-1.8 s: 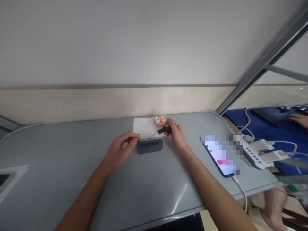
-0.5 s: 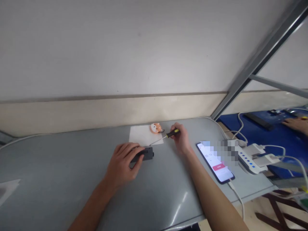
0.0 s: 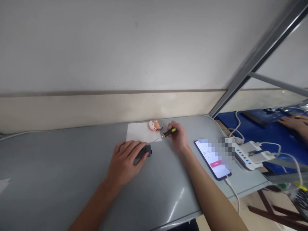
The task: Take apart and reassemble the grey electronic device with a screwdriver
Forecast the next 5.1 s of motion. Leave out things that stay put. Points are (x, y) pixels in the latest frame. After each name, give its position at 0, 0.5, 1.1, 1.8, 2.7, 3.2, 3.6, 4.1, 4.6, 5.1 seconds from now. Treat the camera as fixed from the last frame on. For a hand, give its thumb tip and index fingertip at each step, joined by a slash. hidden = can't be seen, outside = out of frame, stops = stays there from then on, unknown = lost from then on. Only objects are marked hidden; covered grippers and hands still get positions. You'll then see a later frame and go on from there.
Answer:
black and yellow screwdriver: (166, 134) (167, 133) (170, 130) (172, 160) (158, 167) (157, 162) (162, 151) (169, 144) (169, 147) (166, 153)
grey device casing with red lettering: (142, 153) (143, 154) (139, 151) (146, 155) (146, 157) (145, 158) (145, 158) (145, 158) (141, 170) (138, 170)
left hand: (144, 151)/(147, 145) (146, 152)/(149, 147) (131, 154)/(131, 148) (138, 147)/(139, 149) (137, 150)/(139, 153) (136, 182)/(138, 171) (132, 152)/(136, 155) (136, 143)/(137, 141) (139, 155)/(145, 152) (139, 153)/(144, 152)
right hand: (172, 124)/(171, 129) (174, 123)/(173, 128) (178, 121)/(175, 125) (173, 148)/(174, 161) (161, 154)/(159, 166) (163, 148)/(159, 159) (171, 140)/(165, 148) (178, 134)/(171, 141) (176, 136)/(171, 144) (172, 139)/(169, 149)

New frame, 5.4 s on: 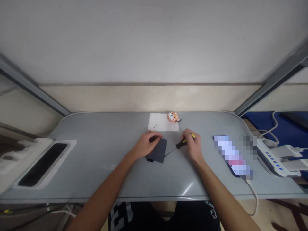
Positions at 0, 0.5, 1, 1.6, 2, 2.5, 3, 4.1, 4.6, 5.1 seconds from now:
black and yellow screwdriver: (180, 144) (179, 146) (180, 144) (186, 136) (186, 134) (187, 141) (192, 144) (183, 144) (174, 138) (191, 127)
grey device casing with red lettering: (157, 150) (157, 150) (158, 149) (156, 149) (156, 149) (155, 150) (167, 143) (169, 143) (171, 143) (179, 141)
left hand: (159, 138)/(162, 138) (158, 138)/(162, 139) (165, 149)/(167, 147) (158, 131)/(158, 133) (155, 122)/(155, 123) (153, 157)/(157, 142) (161, 152)/(163, 138) (152, 134)/(155, 130) (156, 144)/(162, 136) (158, 142)/(162, 135)
right hand: (184, 132)/(182, 142) (182, 133)/(180, 143) (185, 130)/(183, 140) (195, 125)/(190, 131) (195, 125)/(190, 131) (192, 129)/(190, 138) (195, 131)/(194, 140) (185, 135)/(180, 145) (171, 131)/(175, 139) (201, 118)/(196, 125)

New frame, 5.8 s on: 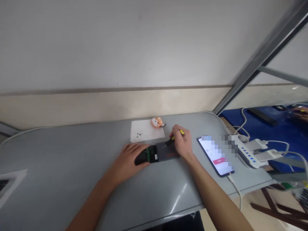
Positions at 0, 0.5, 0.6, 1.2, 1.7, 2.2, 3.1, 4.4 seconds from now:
black and yellow screwdriver: (170, 141) (170, 142) (169, 142) (172, 139) (176, 133) (161, 148) (138, 134) (144, 132)
left hand: (147, 161)/(150, 147) (148, 159)/(151, 147) (148, 159)/(151, 148) (149, 148)/(151, 151) (155, 133)/(155, 134) (138, 145)/(139, 151) stops
right hand: (174, 129)/(173, 138) (172, 131)/(173, 141) (170, 132)/(173, 142) (179, 127)/(174, 137) (184, 123)/(178, 131) (156, 140)/(156, 149) (135, 131)/(135, 127) (153, 118)/(145, 124)

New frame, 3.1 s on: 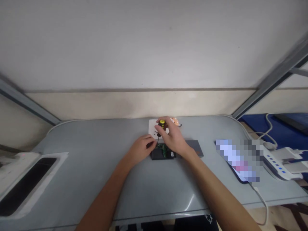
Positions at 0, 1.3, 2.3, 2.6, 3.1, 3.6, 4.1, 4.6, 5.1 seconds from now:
black and yellow screwdriver: (160, 130) (165, 128) (166, 129) (167, 129) stops
right hand: (158, 126)/(157, 123) (174, 116)/(166, 121) (172, 117)/(167, 122) (174, 118)/(169, 124) (173, 119)/(169, 124) stops

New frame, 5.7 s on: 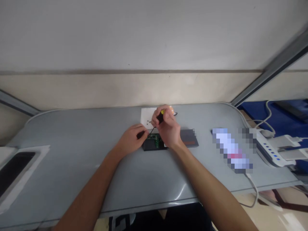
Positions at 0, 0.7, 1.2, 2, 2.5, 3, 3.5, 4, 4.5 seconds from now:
black and yellow screwdriver: (158, 120) (158, 120) (159, 120) (177, 111) (205, 105) (187, 123) (179, 127) (178, 126) (181, 120)
green circuit board: (158, 141) (158, 141) (158, 141) (157, 141) (159, 141) (158, 136) (164, 159) stops
dark grey device base plate: (151, 145) (151, 145) (151, 145) (151, 145) (152, 144) (152, 141) (153, 138) stops
left hand: (148, 132)/(148, 138) (148, 132)/(148, 137) (148, 132)/(148, 137) (153, 125)/(152, 128) (164, 131)/(166, 122) (163, 143)/(166, 127) (166, 162)/(168, 145) (144, 136)/(146, 134) (142, 134)/(146, 130)
right hand: (166, 107)/(160, 117) (166, 107)/(159, 117) (165, 107)/(160, 117) (192, 97)/(183, 106) (215, 95)/(203, 103) (181, 131)/(179, 126) (177, 136)/(173, 131) (175, 133)/(171, 129) (175, 121)/(172, 120)

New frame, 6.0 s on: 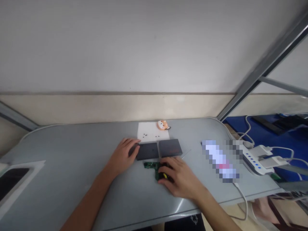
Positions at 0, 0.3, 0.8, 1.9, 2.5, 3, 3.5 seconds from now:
black and yellow screwdriver: (168, 173) (170, 145) (173, 145) (161, 149) (163, 148) (173, 127) (172, 131)
green circuit board: (157, 169) (160, 169) (160, 169) (151, 148) (150, 150) (152, 151) (153, 152)
left hand: (138, 146)/(141, 142) (138, 147)/(139, 143) (138, 146)/(141, 143) (136, 148)/(139, 146) (136, 147)/(138, 146) (158, 157)/(160, 144) (156, 158)/(159, 144)
right hand: (158, 182)/(158, 175) (164, 147)/(163, 145) (169, 143)/(167, 142) (153, 157)/(152, 150) (153, 160)/(152, 152) (180, 118)/(175, 125) (178, 121)/(174, 129)

